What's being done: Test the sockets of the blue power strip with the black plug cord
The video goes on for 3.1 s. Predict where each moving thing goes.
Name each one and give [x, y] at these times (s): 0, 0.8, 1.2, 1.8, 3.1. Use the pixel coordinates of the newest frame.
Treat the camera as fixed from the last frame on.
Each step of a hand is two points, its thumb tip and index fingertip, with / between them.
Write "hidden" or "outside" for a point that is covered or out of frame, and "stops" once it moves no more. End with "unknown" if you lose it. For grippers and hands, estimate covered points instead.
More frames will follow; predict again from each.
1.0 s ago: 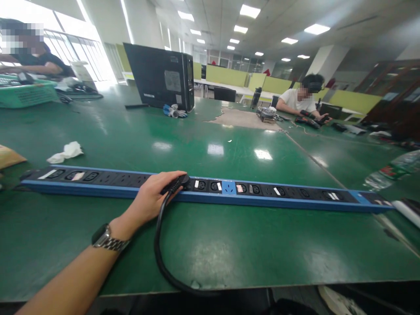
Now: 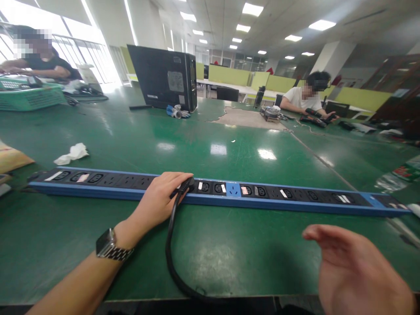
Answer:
black power cord with plug: [169, 242] [233, 234] [232, 235] [246, 239] [306, 239]
left hand: [195, 187]/[202, 175] [240, 184]/[244, 174] [238, 187]/[245, 179] [240, 193]/[245, 177] [248, 199]/[239, 179]
right hand: [334, 231]/[323, 227] [281, 215]/[286, 233] [279, 216]/[286, 235] [277, 216]/[286, 235] [291, 190]/[291, 204]

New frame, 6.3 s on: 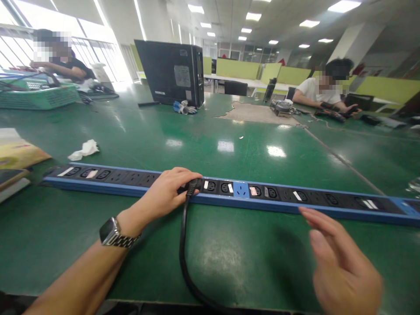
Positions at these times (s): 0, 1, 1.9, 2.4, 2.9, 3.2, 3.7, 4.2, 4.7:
black power cord with plug: [182, 247] [248, 240] [257, 241] [333, 246] [320, 253] [404, 250] [413, 265] [256, 260] [168, 241]
left hand: [205, 188]/[210, 175] [247, 187]/[251, 177] [247, 198]/[249, 175] [250, 202]/[249, 181] [251, 201]/[250, 182] [250, 201]/[250, 182] [251, 200]/[250, 181] [260, 207]/[269, 184] [206, 182]/[201, 171]
right hand: [313, 229]/[304, 219] [285, 223]/[282, 226] [257, 180]/[255, 194] [311, 187]/[321, 208] [303, 189]/[301, 202] [376, 179]/[378, 201] [362, 191]/[375, 211] [272, 215]/[279, 232] [298, 218]/[298, 233]

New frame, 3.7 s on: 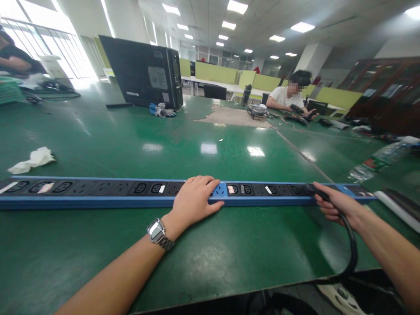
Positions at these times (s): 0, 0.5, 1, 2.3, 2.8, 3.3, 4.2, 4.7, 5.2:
black power cord with plug: [351, 234] [231, 251] [144, 250] [224, 244] [225, 243] [228, 244] [293, 232] [287, 235] [345, 226]
left hand: [229, 199]/[228, 182] [235, 204]/[241, 182] [184, 186]/[179, 176] [230, 189]/[229, 178] [223, 190]/[229, 177] [225, 191]/[232, 179] [223, 202]/[223, 178] stops
right hand: [318, 181]/[327, 197] [242, 208]/[249, 223] [269, 210]/[271, 223] unknown

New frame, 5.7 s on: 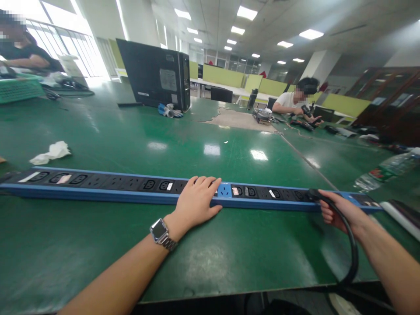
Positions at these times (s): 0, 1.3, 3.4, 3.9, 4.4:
black power cord with plug: [350, 234] [157, 244] hidden [345, 234] [358, 238]
left hand: [228, 202]/[229, 177] [189, 188]/[192, 177] [235, 201]/[236, 178] unknown
right hand: [326, 190]/[338, 203] [263, 214]/[266, 229] unknown

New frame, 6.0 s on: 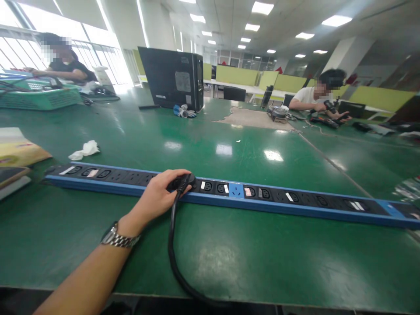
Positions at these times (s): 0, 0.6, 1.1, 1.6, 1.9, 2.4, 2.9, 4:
black power cord with plug: [171, 243] [172, 241] [178, 243] [229, 241] [233, 242] [245, 239] [248, 240] [308, 248]
left hand: [199, 184]/[197, 173] [198, 186]/[199, 174] [202, 187]/[204, 177] [234, 185]/[236, 174] [239, 191]/[245, 182] [240, 187]/[245, 181] [247, 200]/[247, 180] [247, 203]/[240, 179]

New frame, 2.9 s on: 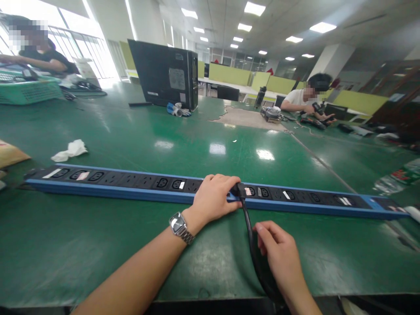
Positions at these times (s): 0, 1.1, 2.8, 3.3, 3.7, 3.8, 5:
black power cord with plug: [251, 238] [308, 242] [162, 231] [159, 243] [163, 242] [163, 242] [166, 237]
left hand: [248, 199]/[248, 180] [248, 203]/[240, 178] [189, 161]/[180, 147] [199, 183]/[197, 168] [205, 185]/[202, 174] stops
right hand: [264, 219]/[261, 231] [289, 191]/[293, 207] unknown

